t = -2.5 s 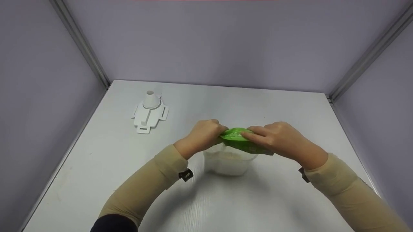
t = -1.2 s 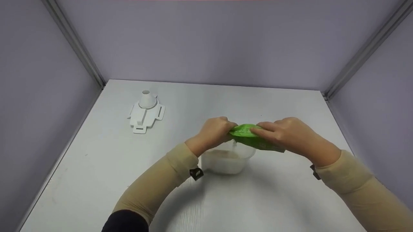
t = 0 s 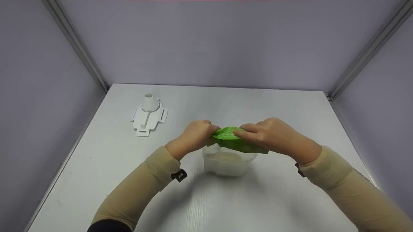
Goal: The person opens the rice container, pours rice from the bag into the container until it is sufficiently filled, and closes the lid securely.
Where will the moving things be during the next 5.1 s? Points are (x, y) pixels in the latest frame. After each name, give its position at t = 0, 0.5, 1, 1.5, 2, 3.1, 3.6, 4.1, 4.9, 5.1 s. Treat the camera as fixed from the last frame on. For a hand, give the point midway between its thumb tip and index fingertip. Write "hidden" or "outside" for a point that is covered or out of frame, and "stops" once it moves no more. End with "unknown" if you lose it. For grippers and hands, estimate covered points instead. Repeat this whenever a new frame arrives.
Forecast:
green rice bag: (237, 140) (234, 138) (235, 134) (237, 136) (243, 140) (249, 145) stops
left hand: (214, 138) (211, 136) (213, 132) (215, 134) (220, 140) (225, 144) (226, 146) (226, 145) (222, 142) (221, 143)
right hand: (241, 134) (238, 132) (239, 129) (241, 130) (246, 132) (253, 137) (253, 138) (253, 138) (256, 134) (267, 134)

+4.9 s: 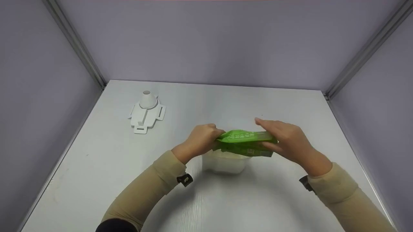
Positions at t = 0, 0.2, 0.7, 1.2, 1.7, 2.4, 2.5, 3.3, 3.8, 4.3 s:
green rice bag: (246, 143) (245, 142) (248, 145) (249, 145) (250, 145) (251, 143) (251, 144) (253, 143) (254, 141) (260, 141)
left hand: (221, 140) (220, 141) (223, 144) (221, 143) (223, 143) (226, 142) (226, 143) (227, 142) (230, 142) (236, 142)
right hand: (255, 132) (266, 133) (257, 147) (266, 140) (267, 141) (268, 136) (265, 138) (267, 140) (268, 137) (275, 138)

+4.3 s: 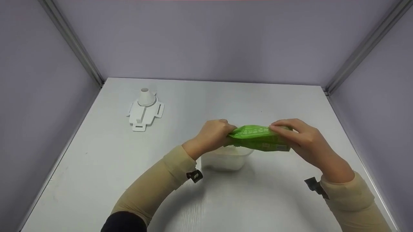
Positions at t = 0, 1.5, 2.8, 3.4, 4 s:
green rice bag: (259, 138) (262, 134) (268, 132) (265, 129) (248, 127)
left hand: (235, 139) (237, 133) (241, 130) (236, 126) (222, 124)
right hand: (274, 134) (276, 128) (282, 126) (277, 124) (260, 123)

